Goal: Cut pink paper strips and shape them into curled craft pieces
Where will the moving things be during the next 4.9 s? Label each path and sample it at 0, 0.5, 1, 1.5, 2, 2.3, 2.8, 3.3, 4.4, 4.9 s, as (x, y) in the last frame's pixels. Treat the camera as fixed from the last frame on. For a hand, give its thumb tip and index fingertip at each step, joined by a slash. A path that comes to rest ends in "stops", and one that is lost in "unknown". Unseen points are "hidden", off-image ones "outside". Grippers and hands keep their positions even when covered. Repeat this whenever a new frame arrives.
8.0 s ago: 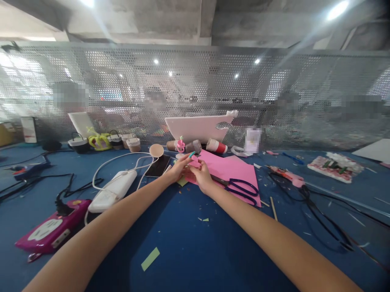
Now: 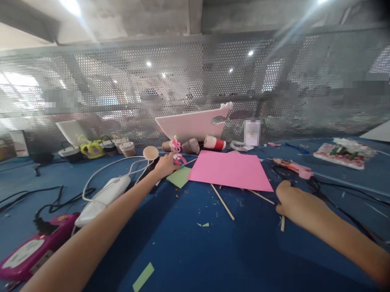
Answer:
curled pink paper strip: (179, 160) (180, 149) (192, 163) (196, 166) (196, 172) (195, 176) (198, 166) (217, 177) (220, 178) (224, 177)
thin wooden stick: (283, 217) (276, 215) (275, 197) (273, 179) (244, 174) (245, 171) hidden hidden hidden hidden
left hand: (179, 165)/(177, 153) (182, 151)/(182, 147) (191, 154)/(191, 162) (200, 164)/(199, 159) (197, 159)/(197, 162) (197, 159)/(196, 167) (197, 160)/(195, 154) (219, 183)/(221, 168) (215, 177)/(223, 166) (218, 182)/(221, 178)
right hand: (286, 205)/(278, 199) (274, 204)/(272, 198) (271, 203)/(272, 200) (289, 193)/(281, 188) (252, 180)/(248, 185) (251, 178)/(246, 184) (224, 171)/(227, 166) (218, 179)/(214, 174) (222, 178)/(221, 174) (224, 180)/(220, 177)

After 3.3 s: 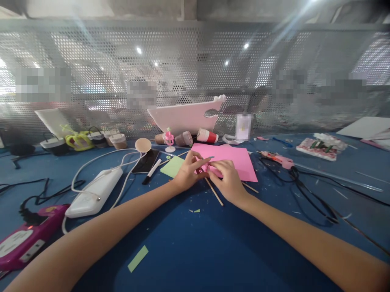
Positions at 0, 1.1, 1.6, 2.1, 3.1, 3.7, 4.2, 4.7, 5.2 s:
curled pink paper strip: (208, 168) (210, 169) (214, 168) (188, 181) (194, 172) (196, 178) stops
pink hot glue gun: (280, 160) (280, 160) (280, 160) (280, 160) (272, 158) (278, 155) (245, 143) (229, 154) (230, 154)
left hand: (209, 173)/(212, 159) (206, 168)/(213, 158) (208, 172)/(212, 169) (202, 176)/(205, 179) (200, 166)/(200, 164) (203, 171)/(201, 164) (206, 171)/(197, 172) stops
right hand: (209, 170)/(205, 165) (213, 169)/(211, 165) (214, 170)/(211, 168) (218, 181)/(209, 185) (268, 151)/(295, 152) (272, 155)/(286, 162) (240, 151)/(251, 149) (229, 161)/(236, 155) (230, 161)/(236, 154)

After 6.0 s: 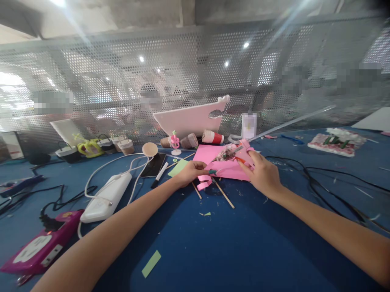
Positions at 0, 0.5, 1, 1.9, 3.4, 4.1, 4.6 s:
curled pink paper strip: (205, 181) (205, 180) (204, 180) (203, 178) (199, 172) (191, 162) (176, 143)
pink hot glue gun: (237, 153) (238, 153) (238, 153) (237, 152) (282, 155) (293, 159) (293, 159)
thin wooden stick: (224, 194) (224, 194) (224, 194) (224, 194) (224, 194) (224, 188) (236, 162)
left hand: (214, 174)/(208, 174) (214, 173)/(209, 173) (213, 172)/(208, 172) (211, 170)/(207, 170) (205, 166)/(203, 165) (197, 157)/(195, 155) (178, 142)/(178, 137)
right hand: (240, 161)/(245, 154) (240, 161)/(245, 154) (241, 161)/(245, 154) (242, 160)/(245, 153) (274, 145)/(277, 143) (227, 193)/(239, 200) (238, 174)/(241, 162)

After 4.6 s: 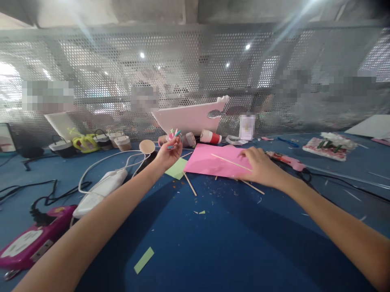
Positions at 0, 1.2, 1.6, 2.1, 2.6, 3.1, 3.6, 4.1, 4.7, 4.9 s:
large pink paper sheet: (219, 161) (219, 158) (223, 157) (217, 149) (218, 157) (230, 157) stops
curled pink paper strip: (174, 141) (174, 152) (176, 153) (177, 154) (178, 155) (198, 171) (197, 173) stops
thin wooden stick: (190, 184) (215, 153) (208, 156) (230, 137) (226, 142) (222, 149) (223, 156) (220, 154) stops
thin wooden stick: (232, 162) hidden (246, 150) stops
left hand: (175, 140)/(176, 135) (176, 149)/(175, 147) (180, 149)/(178, 148) unknown
right hand: (233, 175)/(237, 162) (222, 161)/(220, 167) (217, 164)/(219, 173) (230, 147)/(226, 156) (227, 154)/(230, 161) (215, 162)/(214, 171) (218, 170)/(217, 174) (221, 167)/(224, 176) (222, 165)/(230, 177) (224, 163)/(232, 179)

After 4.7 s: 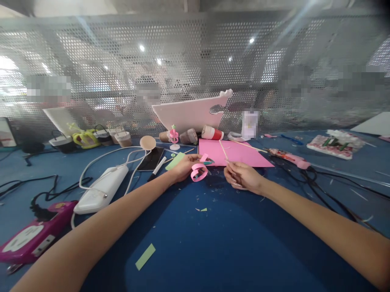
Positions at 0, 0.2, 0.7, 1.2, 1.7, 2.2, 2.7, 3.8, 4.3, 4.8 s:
thin wooden stick: (224, 153) (223, 151) (219, 163) (219, 163) (219, 163) (218, 163) (219, 156) (216, 161) (216, 163) (215, 165)
right hand: (225, 161)/(233, 174) (226, 160)/(234, 176) (225, 169)/(236, 182) (225, 170)/(237, 182) (225, 170)/(237, 182) (225, 169)/(237, 181) (225, 165)/(222, 173) (220, 164)/(223, 175) stops

